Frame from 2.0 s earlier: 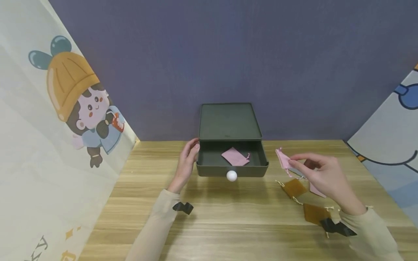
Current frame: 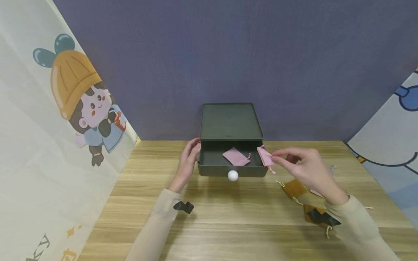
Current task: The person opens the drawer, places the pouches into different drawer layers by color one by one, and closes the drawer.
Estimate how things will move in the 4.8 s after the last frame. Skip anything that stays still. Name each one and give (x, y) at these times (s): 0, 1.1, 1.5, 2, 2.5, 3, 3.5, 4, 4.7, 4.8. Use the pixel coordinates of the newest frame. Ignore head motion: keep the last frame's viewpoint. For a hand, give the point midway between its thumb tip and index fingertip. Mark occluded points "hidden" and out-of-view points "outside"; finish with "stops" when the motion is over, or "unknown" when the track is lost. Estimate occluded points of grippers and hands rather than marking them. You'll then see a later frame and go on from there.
pink drawstring pouch: (266, 157) (260, 151) (251, 153) (244, 152) (242, 151) (240, 151) (239, 155) (241, 160) stops
right hand: (275, 159) (269, 153) (261, 154) (253, 153) (249, 151) (248, 150) (247, 149) (250, 149) (260, 150) (261, 151)

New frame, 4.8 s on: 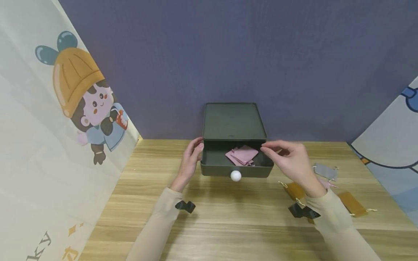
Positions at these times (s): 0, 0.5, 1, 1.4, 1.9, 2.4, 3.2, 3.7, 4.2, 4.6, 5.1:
pink drawstring pouch: (325, 184) (325, 184) (325, 184) (325, 184) (325, 184) (325, 184) (325, 184) (325, 184) (325, 218) (325, 219) (327, 223)
right hand: (265, 149) (275, 159) (284, 167) (295, 174) (302, 183) (310, 190) (332, 193) (332, 193) (332, 196) stops

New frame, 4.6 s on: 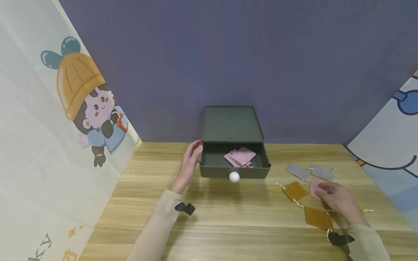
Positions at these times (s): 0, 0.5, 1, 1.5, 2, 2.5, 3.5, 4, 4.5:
pink drawstring pouch: (315, 189) (316, 190) (316, 190) (317, 188) (316, 185) (312, 180) (304, 175) (298, 170) (292, 165)
right hand: (323, 189) (323, 190) (322, 189) (324, 188) (323, 185) (319, 182) (312, 176) (305, 172) (298, 167)

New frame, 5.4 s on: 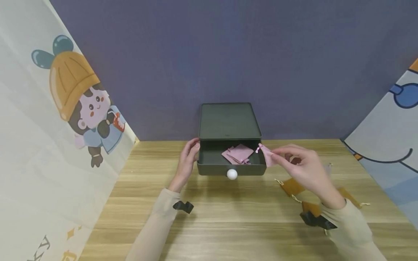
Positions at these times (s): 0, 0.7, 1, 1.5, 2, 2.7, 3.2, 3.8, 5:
pink drawstring pouch: (268, 156) (247, 154) (239, 153) (231, 152) (226, 156) (228, 151) stops
right hand: (274, 157) (253, 154) (246, 152) (235, 151) (232, 150) (244, 154) (241, 174) (235, 180) (236, 176)

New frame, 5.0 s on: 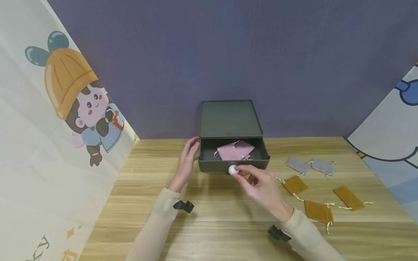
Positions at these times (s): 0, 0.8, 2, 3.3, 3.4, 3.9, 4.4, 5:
dark green drawer with white knob: (233, 163) (233, 159) (233, 154) (232, 148) (232, 148) (232, 146) (231, 145) (231, 143)
right hand: (237, 176) (237, 171) (235, 165) (235, 157) (234, 156) (234, 154) (233, 152) (234, 150)

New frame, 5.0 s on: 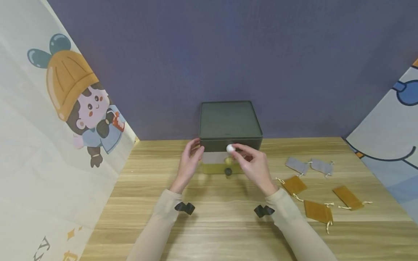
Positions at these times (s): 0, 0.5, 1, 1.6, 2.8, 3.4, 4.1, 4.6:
right hand: (234, 150) (233, 149) (234, 154) (228, 163) (229, 164) (229, 164) (229, 167) (229, 169)

